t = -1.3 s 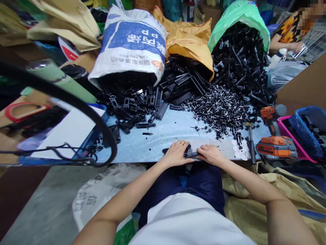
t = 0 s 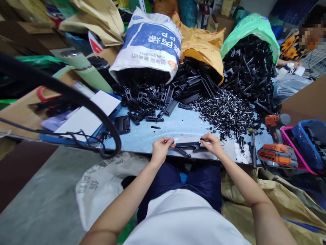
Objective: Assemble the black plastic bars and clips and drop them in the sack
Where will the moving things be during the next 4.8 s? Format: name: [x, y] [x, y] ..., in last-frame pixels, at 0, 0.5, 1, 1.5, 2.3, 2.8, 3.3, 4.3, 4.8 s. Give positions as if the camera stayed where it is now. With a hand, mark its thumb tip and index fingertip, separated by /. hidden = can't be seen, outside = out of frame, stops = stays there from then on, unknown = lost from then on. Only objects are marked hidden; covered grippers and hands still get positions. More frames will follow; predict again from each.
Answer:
black plastic hinged bar assembly: [188, 146] [188, 145] [194, 147] [195, 146] [198, 177] [186, 119] [182, 119] stops
black plastic bar: hidden hidden hidden hidden hidden [208, 82] [193, 112] [194, 130] [195, 139]
small black plastic clip: hidden hidden hidden hidden hidden hidden [149, 95] [187, 129] [190, 130]
left hand: [175, 139]/[172, 140] [177, 143]/[175, 139] [199, 154]/[195, 143] [198, 153]/[194, 144] [185, 175]/[197, 160] [188, 116]/[185, 109] [156, 98]/[157, 98] [186, 133]/[188, 127] [185, 131]/[189, 125]
right hand: [201, 141]/[200, 140] [201, 144]/[198, 141] [202, 151]/[199, 141] [202, 152]/[198, 144] [201, 157]/[192, 147] [205, 88]/[207, 88] [190, 112]/[192, 105] [190, 134]/[188, 123] [195, 132]/[191, 125]

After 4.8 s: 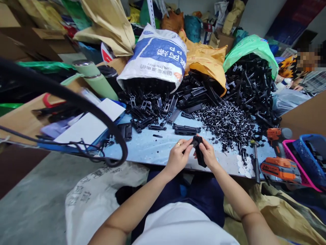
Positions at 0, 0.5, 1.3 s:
small black plastic clip: [194, 143] [194, 142] [187, 143]
left hand: [190, 144]/[193, 137] [192, 145]/[195, 140] [187, 146]/[186, 137]

